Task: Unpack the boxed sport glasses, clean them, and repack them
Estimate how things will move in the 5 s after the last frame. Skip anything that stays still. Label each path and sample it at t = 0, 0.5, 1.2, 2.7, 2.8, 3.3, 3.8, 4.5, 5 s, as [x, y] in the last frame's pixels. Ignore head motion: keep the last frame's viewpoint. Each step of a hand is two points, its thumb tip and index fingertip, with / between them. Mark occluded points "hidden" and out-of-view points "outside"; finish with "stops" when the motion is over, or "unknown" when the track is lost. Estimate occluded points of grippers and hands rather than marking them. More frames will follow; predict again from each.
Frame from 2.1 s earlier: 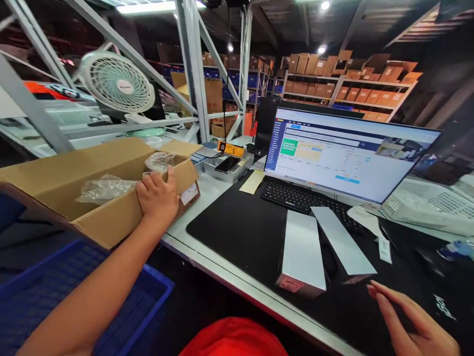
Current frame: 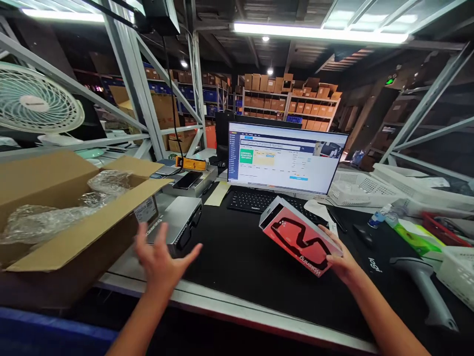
silver box sleeve with glasses print: [300, 236] [281, 241] [266, 236] [257, 242] [248, 236] [220, 226] [237, 214] [223, 215] [226, 211]
silver inner box tray: hidden hidden [297, 239] [317, 248] [315, 245] [305, 240] [312, 243] [285, 275] [274, 270]
right hand: [327, 254]/[319, 226] [300, 260]/[286, 232] [299, 261]/[297, 220] [334, 270]/[321, 232] [335, 268]/[324, 231] [324, 260]/[319, 229] [329, 262]/[333, 230] [304, 316]/[300, 328] [323, 323]/[307, 322]

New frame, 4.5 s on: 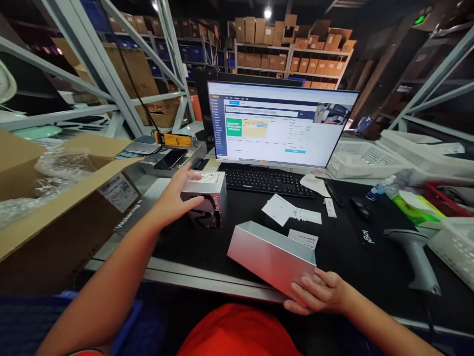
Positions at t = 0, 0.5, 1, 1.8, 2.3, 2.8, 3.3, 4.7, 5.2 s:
silver inner box tray: [272, 259] [260, 255] [260, 255] [262, 259] [260, 258] [260, 260] [259, 264] [265, 262] [258, 253]
white paper cards and tags: [293, 218] [293, 218] [291, 215] [274, 222] [279, 220] [268, 219] [242, 245] [265, 247] [253, 257]
left hand: [206, 197]/[200, 180] [211, 189]/[192, 178] [235, 263]/[234, 231] [239, 272]/[240, 237] [238, 269]/[229, 266] [238, 272]/[230, 266] [237, 271]/[231, 264] [238, 272]/[236, 269] [240, 275]/[239, 271]
right hand: [291, 293]/[285, 306] [309, 300]/[293, 299] [314, 245]/[308, 242] [286, 222]/[282, 222] [289, 220]/[283, 209] [276, 213]/[273, 216] [255, 252]/[243, 234] [278, 243]/[259, 246] [278, 263]/[257, 261]

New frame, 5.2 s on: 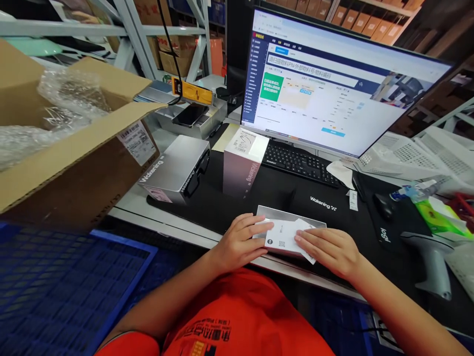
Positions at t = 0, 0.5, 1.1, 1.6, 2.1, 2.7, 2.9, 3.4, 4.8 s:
silver inner box tray: [290, 233] [286, 231] [294, 235] [294, 235] [295, 205] [320, 182] stops
white paper cards and tags: [285, 236] [311, 240] [304, 232] [290, 236] [290, 236] hidden hidden hidden hidden
black zippered glasses case: [315, 203] [315, 203] [315, 203] [315, 203] [335, 183] [330, 189] [311, 184] [298, 194] [315, 207]
left hand: [266, 249]/[267, 246] [265, 248]/[271, 244] [264, 244]/[273, 237] [267, 243]/[273, 242] [272, 216]/[268, 218] [323, 211]/[312, 184] [319, 199]/[301, 169] [297, 220]/[297, 184] [309, 220]/[312, 184]
right hand: [309, 246]/[292, 242] [335, 246]/[325, 249] [333, 233]/[321, 237] [329, 232]/[313, 223] [333, 202]/[357, 178] [332, 202]/[362, 193] [317, 208]/[317, 202] [320, 204]/[318, 196] [334, 249]/[328, 252]

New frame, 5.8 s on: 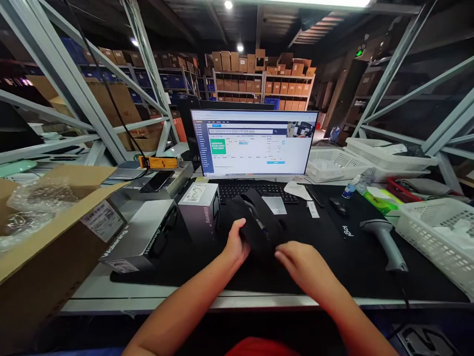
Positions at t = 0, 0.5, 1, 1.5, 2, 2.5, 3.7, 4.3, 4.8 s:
black zippered glasses case: [256, 223] [262, 230] [256, 244] [260, 241] [271, 242] [271, 236] [264, 229] [266, 240] [267, 241]
grey pouch with blue drawstring: hidden [263, 230] [253, 243] [265, 230] [317, 210] [304, 231] [305, 227] stops
cleaning cloth in clear packet: hidden hidden hidden hidden hidden [271, 244] [273, 249] [279, 235] [270, 238]
left hand: [246, 217]/[253, 217] [264, 259]/[264, 233] [262, 264]/[260, 263] [261, 268]/[259, 262] [264, 256]/[267, 258] [265, 240]/[269, 242] [266, 240]/[266, 250] [262, 272]/[267, 256] [263, 269]/[269, 257]

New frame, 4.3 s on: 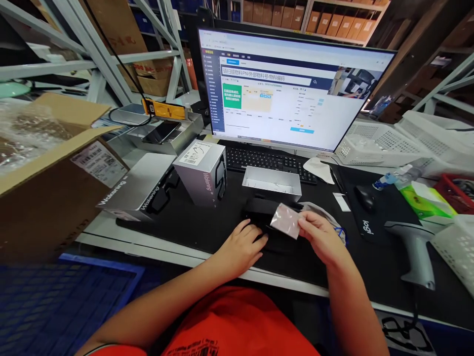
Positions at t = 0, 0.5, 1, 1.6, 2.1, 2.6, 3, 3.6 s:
grey pouch with blue drawstring: [326, 221] [326, 221] [326, 221] [321, 222] [339, 205] [242, 190] [237, 192] [241, 190]
cleaning cloth in clear packet: [287, 221] [275, 219] [271, 220] hidden hidden hidden hidden hidden
left hand: [260, 252]/[268, 237] [261, 249]/[270, 239] [263, 244]/[265, 239] [270, 242]/[276, 227] [292, 240]/[289, 195] [252, 197]/[247, 179] [255, 200]/[237, 172] [254, 199]/[247, 180]
right hand: [298, 221]/[297, 226] [285, 217]/[284, 217] [280, 219]/[280, 217] [329, 225]/[336, 224] [356, 204]/[357, 181] [271, 187]/[248, 173] [262, 197]/[239, 190] [270, 195]/[263, 182]

